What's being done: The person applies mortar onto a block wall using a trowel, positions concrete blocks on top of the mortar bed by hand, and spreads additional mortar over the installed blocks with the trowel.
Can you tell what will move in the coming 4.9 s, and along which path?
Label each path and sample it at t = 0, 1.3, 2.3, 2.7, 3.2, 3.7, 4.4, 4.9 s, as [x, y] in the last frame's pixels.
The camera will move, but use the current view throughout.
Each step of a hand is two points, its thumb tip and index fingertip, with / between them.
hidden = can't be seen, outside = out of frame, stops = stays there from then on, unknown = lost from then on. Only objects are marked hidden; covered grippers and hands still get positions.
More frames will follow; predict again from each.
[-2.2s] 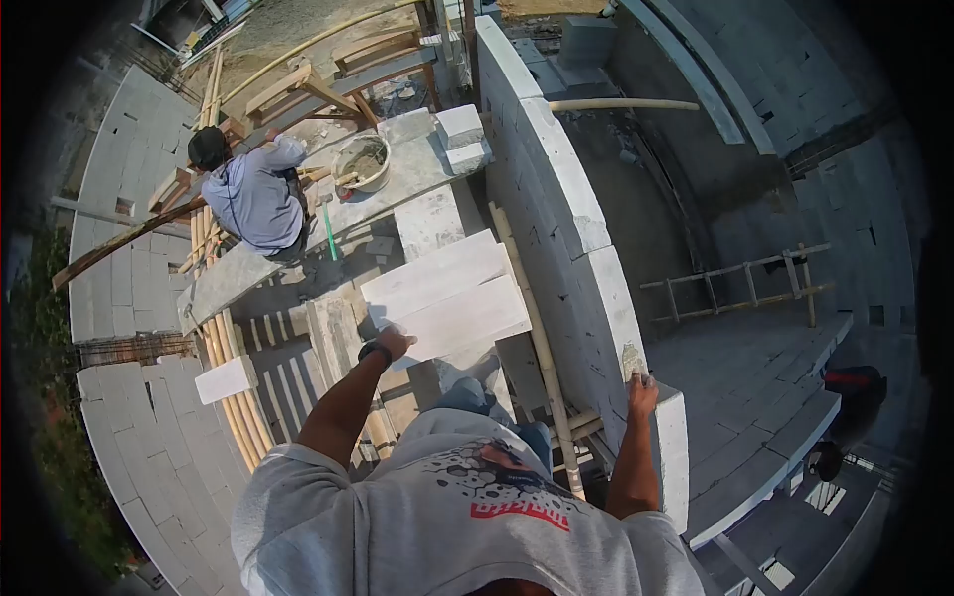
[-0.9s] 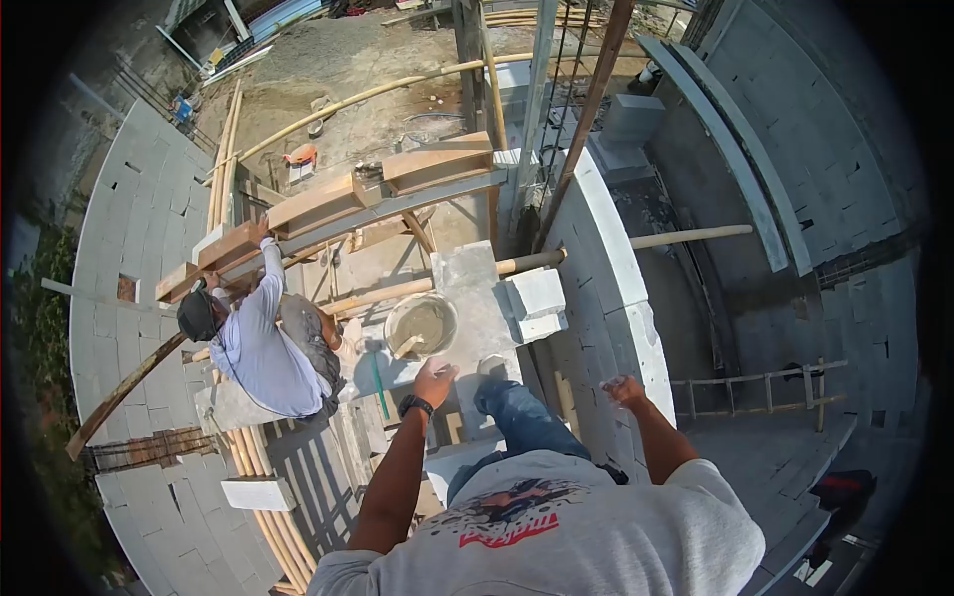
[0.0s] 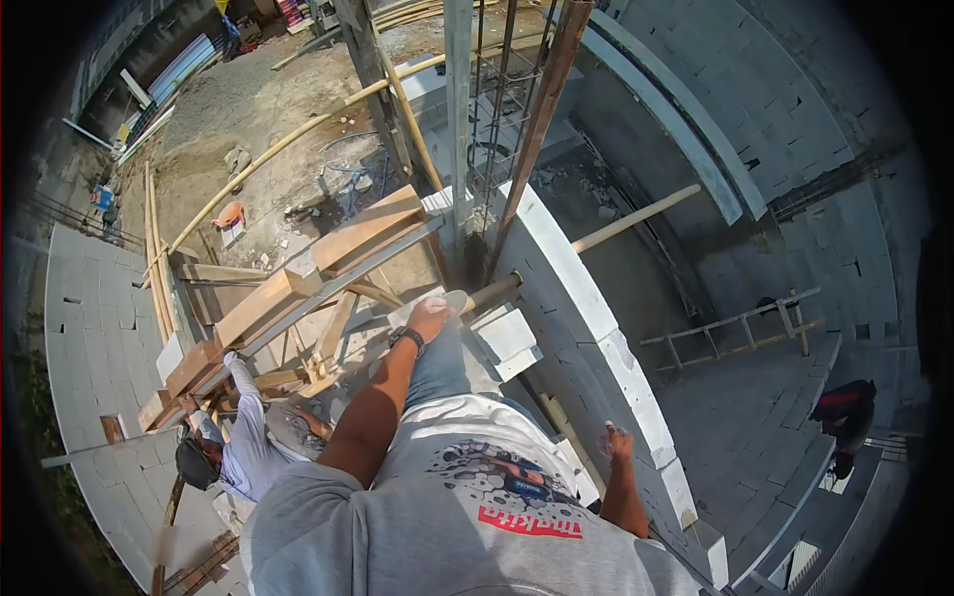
left hand: [453, 308]/[446, 303] [496, 185]/[495, 188] [500, 207]/[498, 216] [502, 222]/[502, 226] [495, 194]/[498, 201] [494, 203]/[486, 205] [516, 191]/[504, 197] [518, 189]/[508, 190]
right hand: [605, 421]/[607, 425] [500, 184]/[501, 186] [546, 196]/[547, 199] [512, 247]/[514, 245] [543, 255]/[551, 248] [545, 251]/[548, 253] [536, 238]/[539, 239] [539, 231]/[541, 238]

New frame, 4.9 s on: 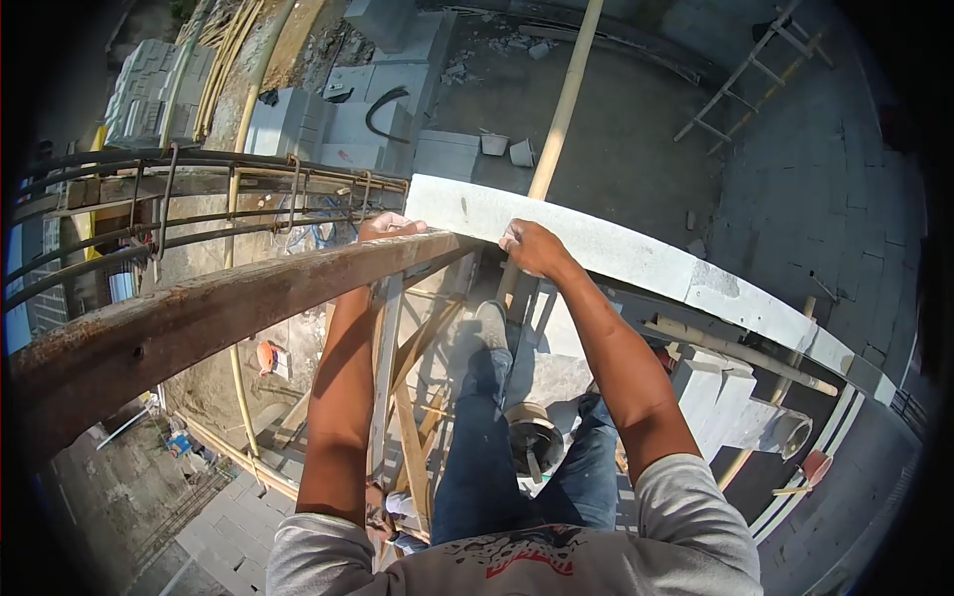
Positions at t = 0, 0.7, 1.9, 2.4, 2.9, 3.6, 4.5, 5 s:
left hand: [420, 223]/[411, 231] [353, 242]/[359, 223] [382, 257]/[386, 269] [426, 289]/[445, 297] [430, 289]/[446, 293] [410, 273]/[408, 266] [420, 275]/[415, 263] [406, 258]/[403, 238]
right hand: [502, 241]/[512, 240] [441, 276]/[441, 251] [424, 276]/[430, 241] [419, 341]/[427, 326] [433, 321]/[441, 320] [404, 341]/[406, 329] [463, 300]/[469, 298] [429, 212]/[452, 207]

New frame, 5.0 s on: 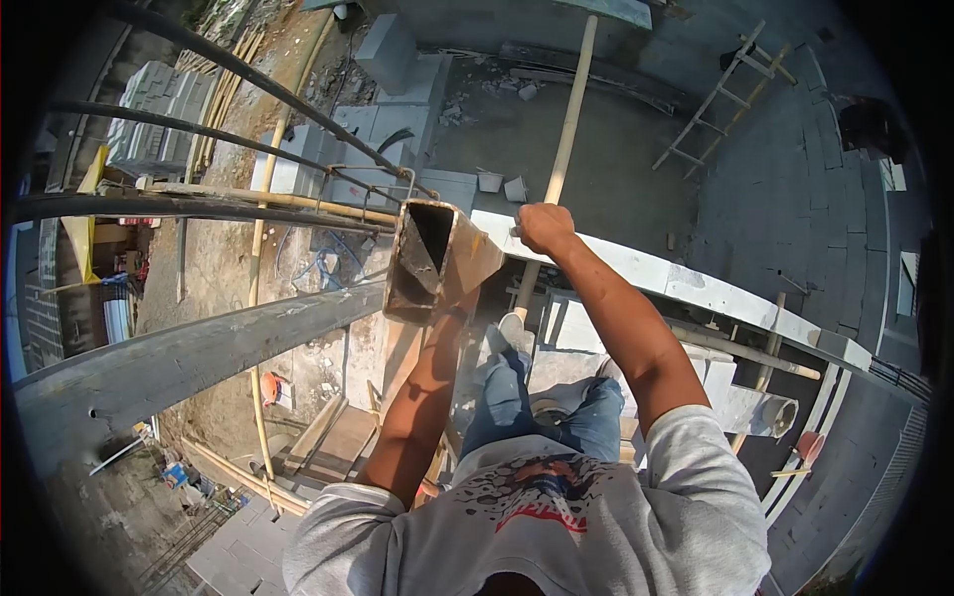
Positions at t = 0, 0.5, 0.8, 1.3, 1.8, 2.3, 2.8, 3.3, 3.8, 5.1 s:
left hand: [489, 264]/[484, 251] [481, 250]/[486, 239] [466, 247]/[471, 242] [460, 246]/[462, 239] [451, 246]/[451, 238] [436, 244]/[430, 234] [443, 245]/[444, 252] [450, 246]/[445, 249] [460, 255]/[423, 235] [458, 253]/[432, 235]
right hand: [516, 233]/[527, 230] [461, 216]/[447, 204] [463, 234]/[464, 226] [444, 237]/[440, 228] [441, 236]/[437, 228] [437, 233]/[429, 226] [442, 231]/[441, 227] [447, 239]/[436, 234] [441, 234]/[435, 236] [557, 211]/[553, 214]

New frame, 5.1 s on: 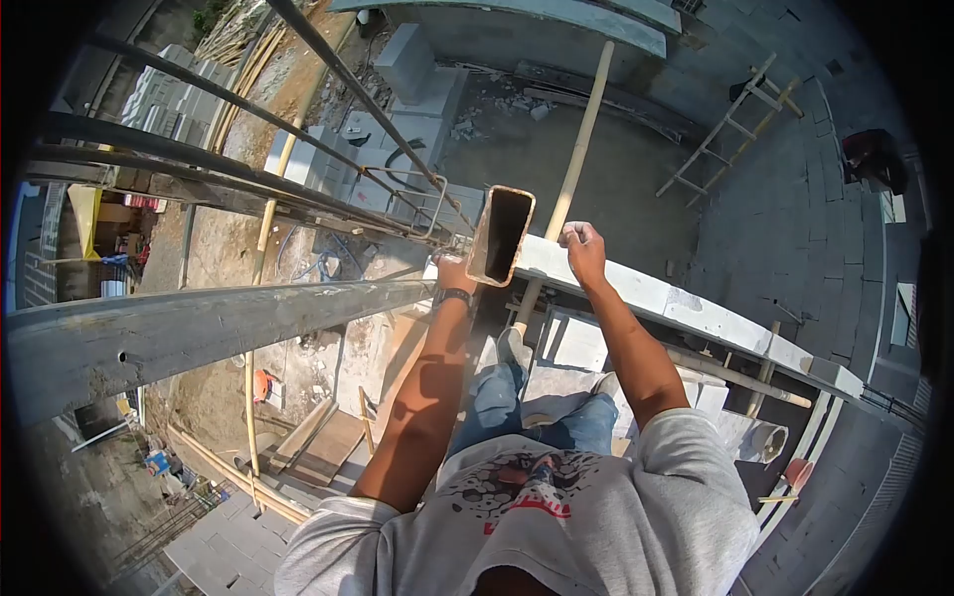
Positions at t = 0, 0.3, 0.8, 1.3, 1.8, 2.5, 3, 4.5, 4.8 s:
left hand: [470, 261]/[445, 242] [486, 267]/[463, 247] [500, 274]/[498, 255] [471, 312]/[459, 293] [613, 354]/[603, 346] [759, 418]/[756, 403] [770, 424]/[771, 409] [852, 376]/[851, 364] [854, 375]/[847, 368]
right hand: [569, 228]/[564, 230] [647, 362]/[643, 364] [629, 461]/[627, 467] [652, 464]/[648, 467] [670, 475]/[663, 483] [653, 532]/[649, 530] [675, 545]/[671, 542] [830, 455]/[828, 456] [861, 392]/[860, 389]

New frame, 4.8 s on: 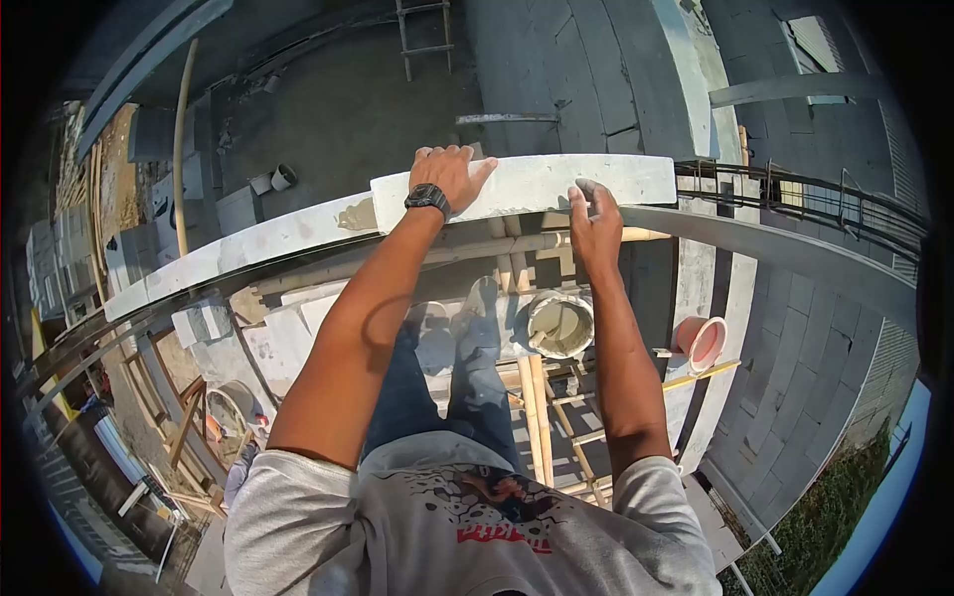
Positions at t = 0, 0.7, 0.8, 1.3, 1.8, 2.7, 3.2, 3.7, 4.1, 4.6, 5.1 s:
wooden-handled trowel: [549, 332] [549, 332] [549, 332] [549, 332] [549, 332] [549, 332] [549, 332] [549, 332] [549, 332] [551, 334] [567, 340]
left hand: [492, 163]/[466, 159] [492, 161]/[464, 159] [493, 161]/[465, 157] [493, 159]/[465, 157] [491, 162]/[465, 159] [317, 401]/[307, 393] [324, 372]/[317, 363] [356, 353]/[345, 341] [455, 330]/[444, 315] [538, 320]/[532, 312] [574, 348]/[570, 353]
right hand: [575, 192]/[582, 185] [561, 140]/[576, 146] [562, 139]/[577, 147] [564, 139]/[577, 148] [565, 140]/[578, 146] [420, 335]/[434, 339] [465, 354]/[478, 362] [509, 387]/[512, 393] [542, 382]/[540, 388] [532, 336]/[539, 341] [567, 349]/[566, 352]

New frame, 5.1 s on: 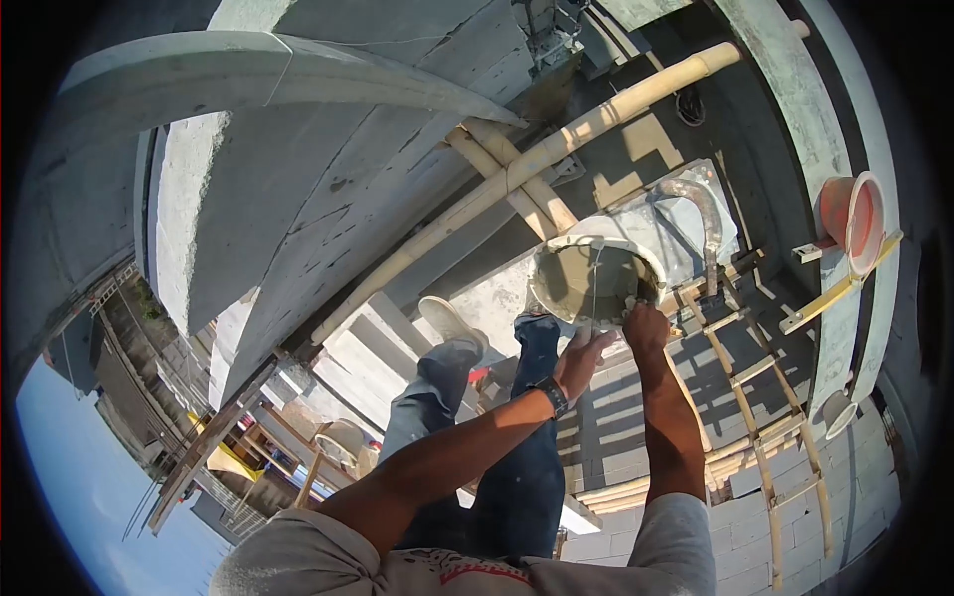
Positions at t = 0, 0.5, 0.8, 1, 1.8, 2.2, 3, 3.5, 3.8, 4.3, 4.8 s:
white mortar bucket: [596, 279] [457, 341] [381, 375] [336, 403] [324, 408] [338, 400] [365, 378] [351, 384] [361, 382] [355, 385] [363, 380]
wooden-handled trowel: [630, 295] [482, 338] [389, 380] [364, 402] [253, 350] [229, 333] [343, 389] [316, 379] [224, 350] [214, 378] [210, 387]
left hand: [607, 335]/[606, 343] [451, 436]/[450, 435] [336, 448]/[340, 455] [315, 446]/[324, 450] [312, 438]/[323, 437] [323, 440]/[338, 435] [348, 419]/[357, 413] [332, 420]/[341, 414] [339, 420]/[355, 414] [333, 421]/[352, 416] [342, 416]/[358, 413]
right hand: [634, 311]/[637, 315] [488, 351]/[495, 347] [393, 394]/[402, 386] [361, 415]/[371, 405] [259, 389]/[248, 372] [237, 349]/[221, 341] [342, 401]/[341, 389] [313, 399]/[316, 386] [231, 371]/[228, 359] [223, 380]/[213, 375] [214, 391]/[222, 387]

